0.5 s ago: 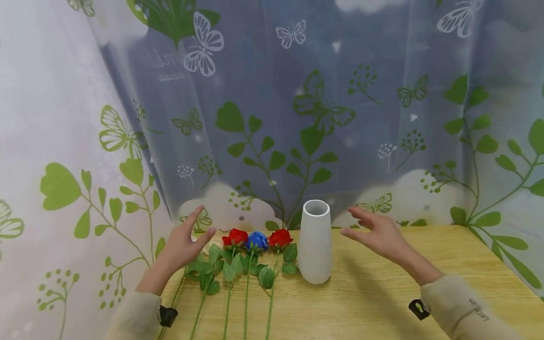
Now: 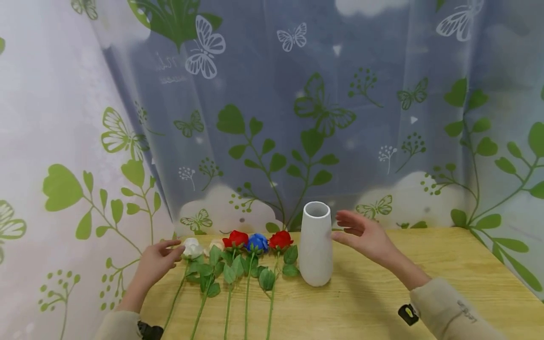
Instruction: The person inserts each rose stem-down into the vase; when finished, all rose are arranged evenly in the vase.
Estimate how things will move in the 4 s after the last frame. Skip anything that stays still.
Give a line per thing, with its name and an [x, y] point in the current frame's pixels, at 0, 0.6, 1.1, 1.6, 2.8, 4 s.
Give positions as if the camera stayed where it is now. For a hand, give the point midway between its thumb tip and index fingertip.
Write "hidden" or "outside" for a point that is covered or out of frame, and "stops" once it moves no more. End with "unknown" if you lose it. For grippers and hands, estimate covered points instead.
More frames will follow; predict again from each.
white rose: [189, 263] [189, 263] [189, 263] [188, 263] [183, 246] [185, 197]
left hand: [189, 240] [181, 266] [184, 276] [186, 280] [193, 253] [207, 201]
right hand: [333, 220] [324, 223] stops

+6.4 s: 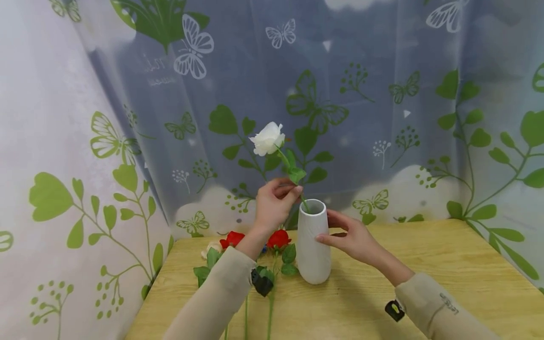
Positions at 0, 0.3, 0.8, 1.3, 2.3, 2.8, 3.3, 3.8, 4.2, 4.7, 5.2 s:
white rose: [286, 162] [295, 167] [302, 176] [307, 184] stops
peach rose: [210, 259] [210, 259] [210, 259] [210, 259] [210, 259] [210, 259] [210, 259] [206, 268] [208, 267] [204, 249] [202, 229]
left hand: [298, 186] [306, 191] [309, 198] [300, 200] [235, 232] [213, 253] [208, 270] [212, 279] [210, 277] [209, 259] [210, 242]

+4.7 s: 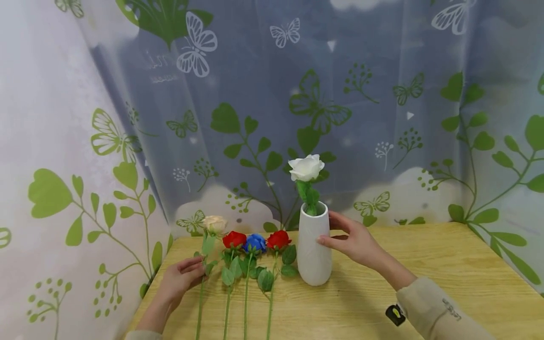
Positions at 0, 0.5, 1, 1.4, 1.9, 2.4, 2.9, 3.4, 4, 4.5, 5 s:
peach rose: [207, 248] [208, 228] [218, 218] [214, 204] [229, 185] [232, 175] [229, 174] [255, 172] [267, 167] [288, 171] [292, 167]
left hand: [208, 259] [211, 241] [221, 230] [224, 214] [238, 197] [243, 183] [249, 179] [273, 183] [285, 184] [298, 195] [297, 190]

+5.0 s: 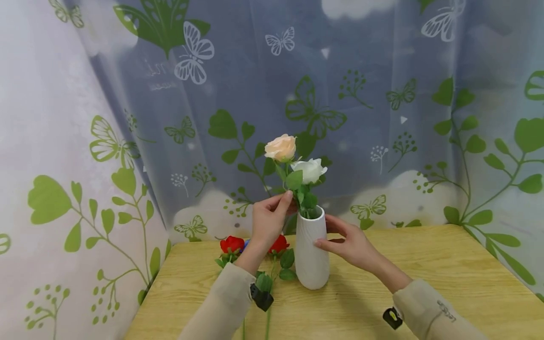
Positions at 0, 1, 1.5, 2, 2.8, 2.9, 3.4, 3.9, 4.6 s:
peach rose: [288, 171] [299, 184] stops
red rose: [230, 252] [230, 252] [230, 252] [230, 252] [230, 252] [230, 252] [230, 252] [223, 268] [228, 267]
left hand: [293, 193] [299, 206] [294, 209] [262, 221] [226, 254] [226, 259] [228, 270] [232, 277] [233, 279]

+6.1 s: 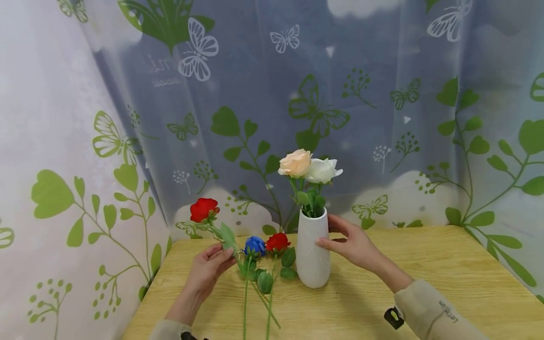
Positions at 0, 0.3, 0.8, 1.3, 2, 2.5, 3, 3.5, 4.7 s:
red rose: [224, 235] [211, 217] [194, 196] [200, 179] [247, 170] [273, 173] [282, 178] [289, 181] [296, 186]
left hand: [232, 244] [227, 226] [215, 200] [225, 186] [270, 184] [291, 194] [301, 199] [303, 204] [301, 199]

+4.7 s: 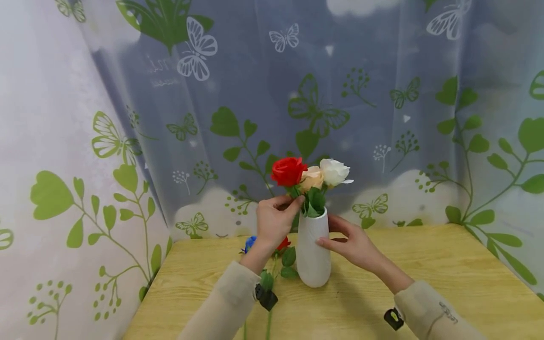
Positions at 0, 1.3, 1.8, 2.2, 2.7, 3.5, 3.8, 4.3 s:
blue rose: [250, 246] [250, 246] [250, 246] [250, 246] [250, 246] [244, 262] stops
left hand: [301, 198] [297, 201] [271, 217] [256, 232] [247, 251] [245, 268] stops

